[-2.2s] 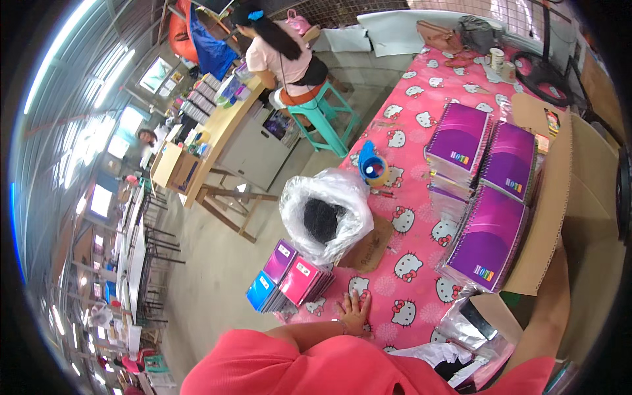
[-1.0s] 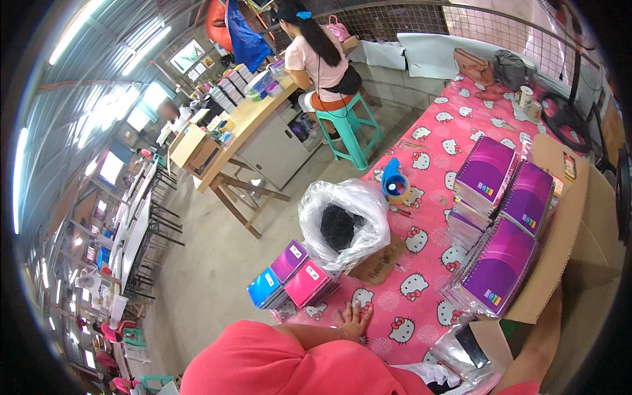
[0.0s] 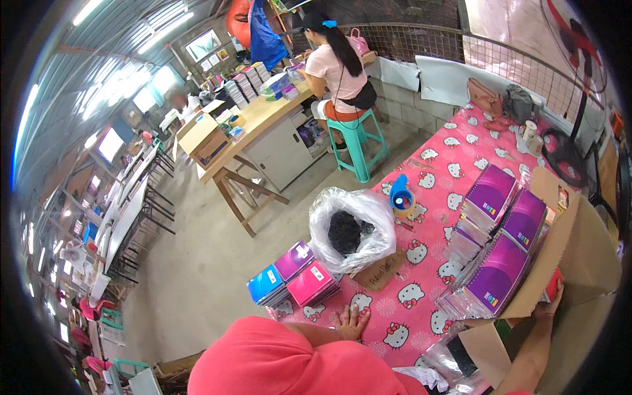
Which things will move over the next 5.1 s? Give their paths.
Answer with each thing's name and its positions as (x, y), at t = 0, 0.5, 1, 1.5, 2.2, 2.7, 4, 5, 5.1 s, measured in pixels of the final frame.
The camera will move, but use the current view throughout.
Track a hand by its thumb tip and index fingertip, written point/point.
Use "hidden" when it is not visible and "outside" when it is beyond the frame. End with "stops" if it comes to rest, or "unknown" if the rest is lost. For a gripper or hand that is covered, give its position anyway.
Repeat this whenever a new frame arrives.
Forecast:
stack of red notebooks: (553, 284) (573, 270) (567, 328) (339, 323) (326, 338) (293, 354) (276, 372) (282, 374) (286, 376)
right hand: (562, 282)/(550, 273) (588, 281)/(576, 269) (561, 371)/(567, 333) (337, 361)/(385, 320) (316, 374)/(360, 364) (291, 385)/(309, 376) outside stops

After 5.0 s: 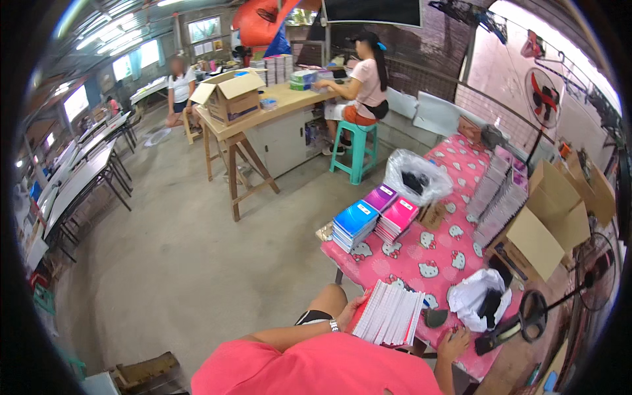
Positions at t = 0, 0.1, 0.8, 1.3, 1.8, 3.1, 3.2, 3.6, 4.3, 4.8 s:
stack of red notebooks: (388, 314) (389, 317) (327, 284) (336, 290) (364, 299) (362, 313) (365, 311) (378, 307) (369, 316) (366, 321)
left hand: (363, 297)/(383, 300) (365, 299)/(385, 304) (324, 276)/(343, 276) (328, 278)/(349, 278) (337, 285)/(360, 285) (335, 301)/(354, 296) (337, 299)/(355, 291) (347, 293)/(375, 289) (341, 302)/(365, 303) (338, 305)/(361, 306)

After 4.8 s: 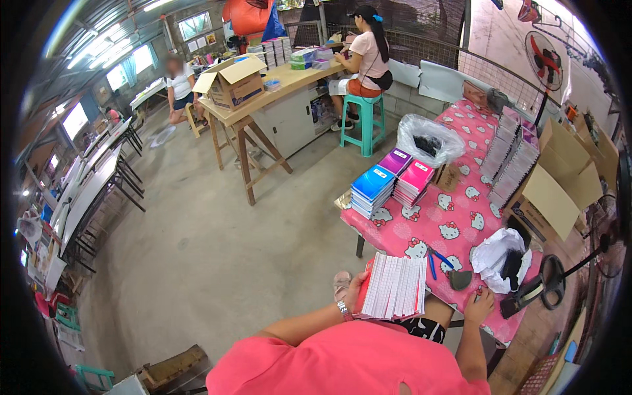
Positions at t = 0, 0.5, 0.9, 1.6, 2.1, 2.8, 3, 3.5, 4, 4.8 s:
stack of red notebooks: (393, 287) (391, 276) (399, 275) (392, 277) (374, 274) (382, 273) (389, 275) (379, 280) (380, 283) (379, 290)
dark green rubber pad: (459, 279) (459, 279) (456, 271) (464, 290) (492, 305) stops
left hand: (364, 272)/(387, 272) (364, 260)/(382, 261) (374, 257)/(391, 261) (368, 262)/(385, 264) (353, 261)/(371, 261) (352, 256)/(371, 255) (365, 260)/(385, 260) (351, 265)/(373, 265) (349, 270)/(371, 268) (353, 275)/(366, 271)
right hand: (475, 294)/(485, 288) (477, 290)/(484, 286) (448, 270)/(460, 262) (458, 294)/(468, 283) (465, 283)/(476, 275) (445, 281)/(462, 270) (407, 273)/(428, 257) (398, 278)/(410, 261) (404, 282)/(417, 260) (402, 292)/(403, 283)

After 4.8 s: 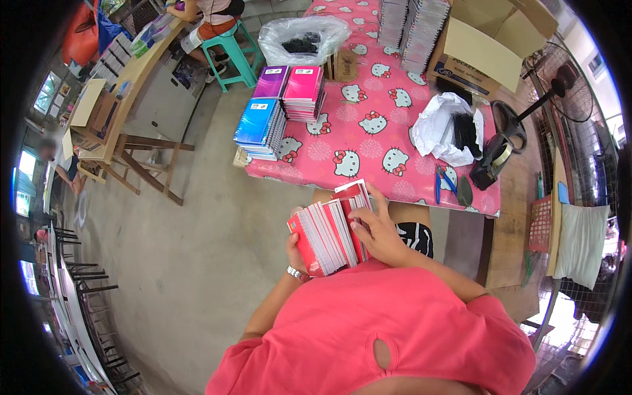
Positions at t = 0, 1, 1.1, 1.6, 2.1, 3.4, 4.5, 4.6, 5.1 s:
stack of red notebooks: (331, 234) (336, 232) (338, 229) (315, 219) (320, 219) (340, 192) (401, 171) (398, 173) (401, 168)
small bunch of red notebooks: hidden hidden hidden (376, 178) (386, 158) (401, 168) hidden hidden hidden
left hand: (295, 233)/(308, 217) (304, 231)/(324, 213) (310, 227)/(329, 215) (292, 217)/(306, 202) (300, 215)/(309, 203) (321, 181)/(334, 174) (392, 163)/(368, 150) (388, 162)/(360, 142) (421, 166)/(392, 169)
right hand: (356, 226)/(352, 216) (362, 223)/(365, 216) (362, 226)/(363, 212) (378, 183)/(385, 154) (386, 166)/(392, 129) (406, 176)/(386, 148) (417, 158)/(408, 159) (429, 164)/(418, 164) (405, 163)/(393, 160)

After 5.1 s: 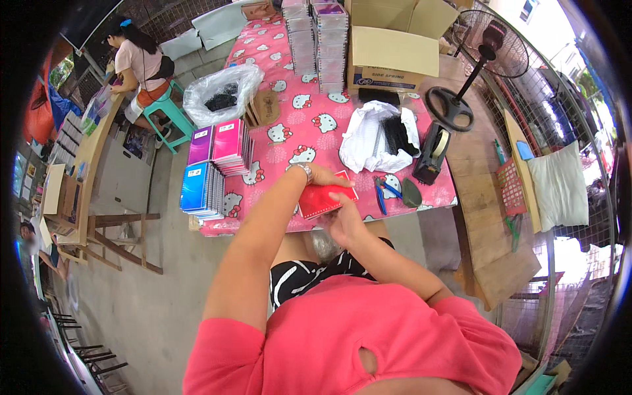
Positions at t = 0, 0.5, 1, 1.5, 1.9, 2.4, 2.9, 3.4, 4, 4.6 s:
dark green rubber pad: (411, 194) (411, 194) (411, 194) (411, 194) (411, 194) (411, 194) (411, 193) (399, 177) (371, 179) (370, 179)
black spiral binding coil: hidden hidden (382, 142) (360, 180) (361, 185) (356, 186) hidden hidden hidden hidden
left hand: (354, 186)/(332, 196) (354, 214)/(351, 199) (332, 193)/(333, 186) (340, 191)/(337, 183) (344, 189)/(341, 183) (346, 194)/(346, 182) (350, 194)/(346, 191) (352, 193)/(350, 183) (352, 196)/(345, 180) (350, 195)/(341, 176)
right hand: (335, 190)/(326, 189) (375, 140)/(382, 137) (381, 142)/(370, 134) (361, 185)/(360, 174) (360, 190)/(358, 179) (362, 193)/(357, 177) (411, 206)/(409, 189) (395, 191)/(399, 177) (376, 190)/(366, 179) (379, 184)/(354, 175)

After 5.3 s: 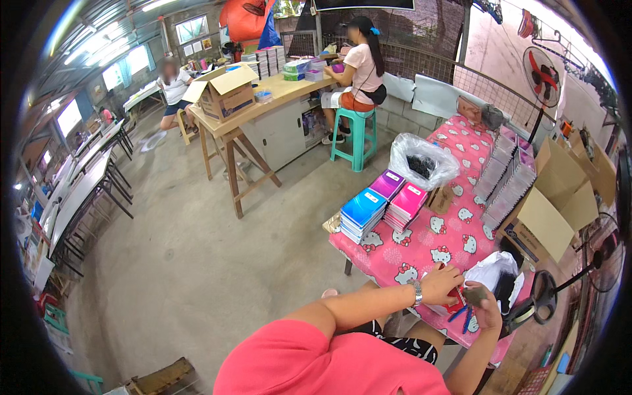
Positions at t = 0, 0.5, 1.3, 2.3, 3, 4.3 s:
single red notebook: (447, 289) (445, 291) (451, 290) (453, 283) (455, 282) (398, 256)
blue-handled pliers: (462, 316) (462, 316) (462, 316) (455, 305) (440, 298) (454, 321)
dark green rubber pad: (475, 295) (474, 287) (489, 316) (488, 332) (488, 332) hidden
black spiral binding coil: hidden (456, 286) (461, 281) (460, 273) (463, 276) hidden
left hand: (452, 302)/(459, 284) (449, 289)/(453, 273) (451, 280)/(452, 270) (441, 274)/(441, 269) (438, 278)/(441, 271) (409, 269)/(410, 259)
right hand: (484, 303)/(470, 288) (475, 293)/(465, 276) (484, 317)/(487, 312) (446, 321)/(467, 301) (435, 318)/(456, 294) (498, 285)/(503, 283)

